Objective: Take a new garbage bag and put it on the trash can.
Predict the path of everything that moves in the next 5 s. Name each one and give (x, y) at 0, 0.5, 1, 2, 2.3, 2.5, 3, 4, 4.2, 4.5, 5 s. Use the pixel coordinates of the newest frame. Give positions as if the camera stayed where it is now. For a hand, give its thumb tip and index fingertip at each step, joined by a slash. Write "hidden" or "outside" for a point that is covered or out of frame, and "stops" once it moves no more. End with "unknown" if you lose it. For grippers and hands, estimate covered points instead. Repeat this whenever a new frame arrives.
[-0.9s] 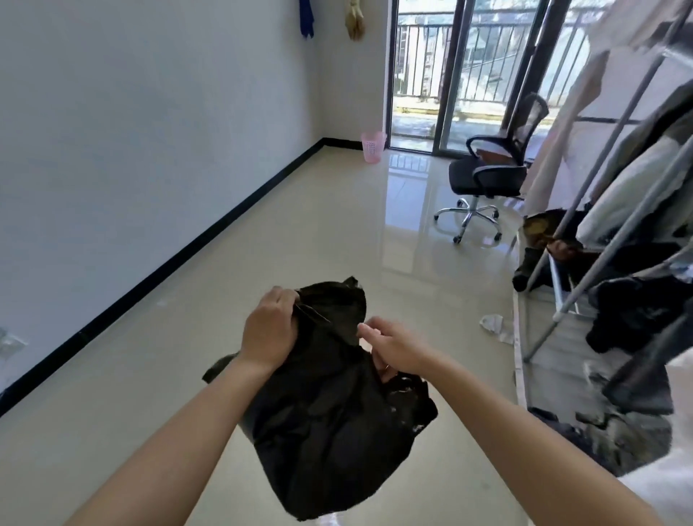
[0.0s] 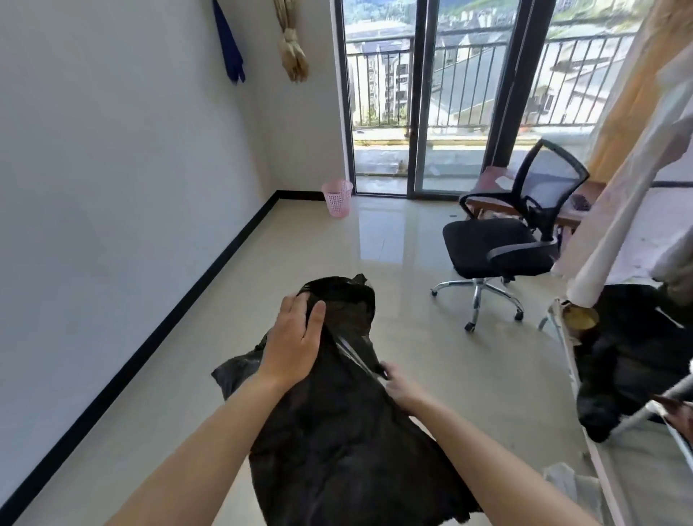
black garbage bag: (341, 418) (305, 229) (308, 168) (302, 109) (310, 101) (314, 95) (314, 98) (334, 173) (334, 182) (334, 198) (330, 199)
left hand: (321, 302)/(310, 290) (278, 195)/(259, 179) (303, 135)/(314, 118) (297, 82)/(294, 80) (305, 75)/(302, 76) (309, 71)/(308, 73) (310, 80)/(308, 83) (324, 174)/(328, 176) (326, 182)/(330, 183) (331, 194)/(331, 195) (327, 193)/(330, 193)
right hand: (371, 375)/(368, 372) (321, 200)/(321, 204) (315, 139)/(314, 141) (318, 104)/(319, 107) (323, 99)/(324, 102) (327, 96)/(327, 97) (323, 98)/(325, 100) (339, 175)/(338, 173) (336, 182)/(337, 183) (338, 196)/(344, 197) (339, 197)/(340, 198)

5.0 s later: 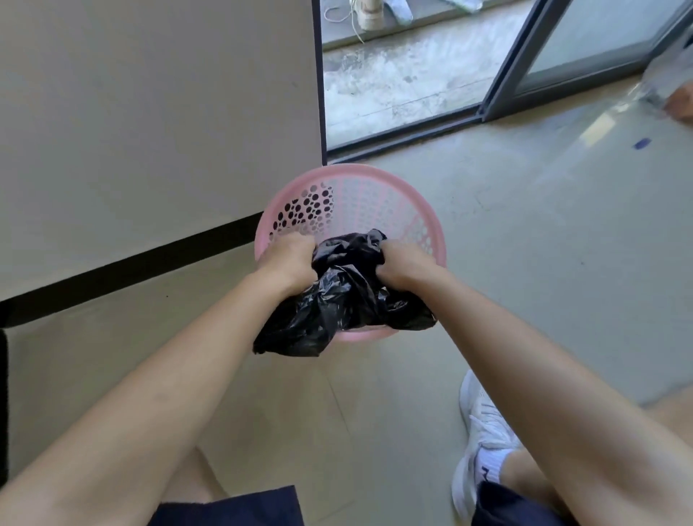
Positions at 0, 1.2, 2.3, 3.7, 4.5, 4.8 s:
black garbage bag: (344, 291) (313, 298) (332, 281) (319, 224) (331, 221) (320, 232)
pink perforated trash can: (350, 249) (350, 249) (353, 324) (330, 249) (334, 242) (323, 243)
left hand: (311, 268)/(313, 257) (241, 213)/(230, 233) (258, 235)/(260, 253) (255, 299)/(267, 301) (223, 251)/(205, 253) (253, 261)/(220, 214)
right hand: (386, 267)/(384, 263) (364, 253)/(358, 211) (350, 232)/(366, 220) (421, 269)/(406, 272) (445, 244)/(458, 248) (398, 250)/(407, 202)

